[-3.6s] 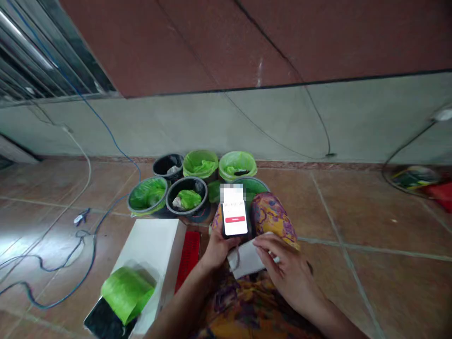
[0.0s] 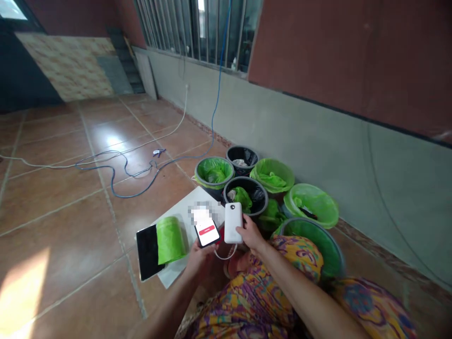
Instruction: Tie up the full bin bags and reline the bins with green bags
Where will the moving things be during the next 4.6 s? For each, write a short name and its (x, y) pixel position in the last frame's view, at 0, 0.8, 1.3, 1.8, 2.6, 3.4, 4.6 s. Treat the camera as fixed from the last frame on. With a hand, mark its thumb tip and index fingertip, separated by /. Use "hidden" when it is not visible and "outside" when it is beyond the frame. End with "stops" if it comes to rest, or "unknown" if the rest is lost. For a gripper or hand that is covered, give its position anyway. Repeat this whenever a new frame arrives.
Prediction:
white power bank: (234, 222) (220, 215) (220, 216) (220, 215) (219, 215) (221, 211) (221, 211)
left hand: (219, 246)/(211, 234) (213, 240)/(208, 229) (213, 240)/(209, 229) (211, 242)/(204, 231) (208, 243)/(203, 234) (226, 274)/(224, 264) (282, 235)/(277, 229)
right hand: (236, 228)/(238, 212) (224, 219)/(224, 211) (226, 220)/(225, 213) (224, 226)/(225, 220) (226, 228)/(225, 222) (272, 244)/(268, 236) (334, 270)/(337, 273)

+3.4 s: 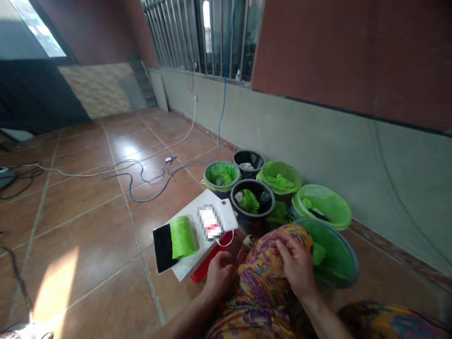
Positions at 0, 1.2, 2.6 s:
grey bin rim ring: (325, 251) (317, 246) (316, 245)
left hand: (234, 269)/(232, 259) (290, 235)/(285, 230) (289, 234)/(286, 231)
right hand: (277, 239)/(273, 233) (347, 272)/(351, 276) (351, 271)/(355, 271)

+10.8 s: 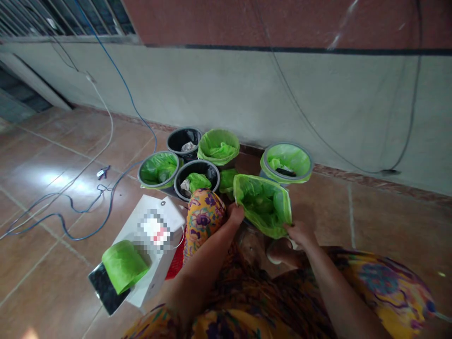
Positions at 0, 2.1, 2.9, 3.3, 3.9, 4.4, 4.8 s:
green drawstring bin bag: (263, 205) (260, 199) (264, 203) (272, 199) (266, 198) stops
right hand: (282, 224)/(286, 231) (294, 201)/(295, 203) (306, 193)/(299, 190) (280, 170)/(278, 160) (262, 178)/(262, 181) (278, 164)/(279, 172) (282, 175)/(287, 175)

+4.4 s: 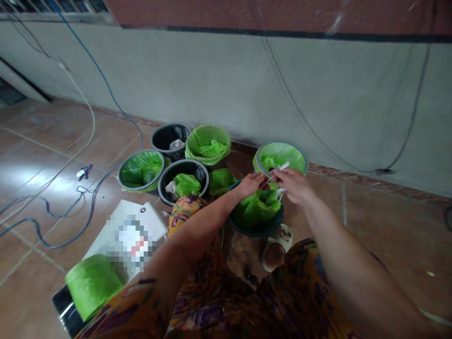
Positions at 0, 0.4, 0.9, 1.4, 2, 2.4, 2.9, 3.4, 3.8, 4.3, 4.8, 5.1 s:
left hand: (264, 178)/(269, 187) (256, 180)/(260, 187) (257, 181)/(259, 187) (259, 185)/(261, 191) (269, 192)/(266, 199) (261, 182)/(263, 188) (261, 189)/(262, 192) (265, 185)/(264, 186) (263, 186)/(262, 186) (260, 192)/(267, 193) (266, 184)/(269, 184) (258, 183)/(260, 186)
right hand: (269, 167)/(271, 176) (274, 179)/(279, 179) (264, 186)/(266, 197) (265, 184)/(270, 195) (291, 160)/(284, 167) (265, 196)/(268, 201) (276, 207)/(274, 201) unknown

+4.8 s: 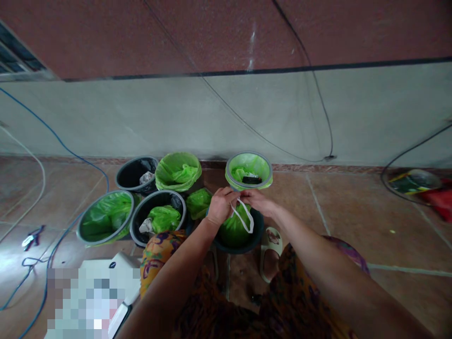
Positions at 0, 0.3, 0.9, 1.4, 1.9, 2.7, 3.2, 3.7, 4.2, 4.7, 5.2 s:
left hand: (237, 198)/(241, 197) (231, 199)/(235, 201) (232, 193)/(230, 199) (241, 202)/(240, 202) (240, 198)/(239, 200) (237, 200)/(233, 199) (234, 202)/(235, 200) (231, 199)/(237, 194) (236, 198)/(237, 197) (241, 202)/(237, 202) (237, 201)/(236, 202)
right hand: (239, 200)/(235, 201) (248, 198)/(245, 200) (241, 193)/(243, 202) (236, 190)/(238, 199) (240, 202)/(235, 204) (238, 203)/(240, 208) (239, 206)/(240, 210) (241, 196)/(237, 198) (233, 198)/(237, 201) (239, 201)/(240, 204) (238, 201)/(231, 196)

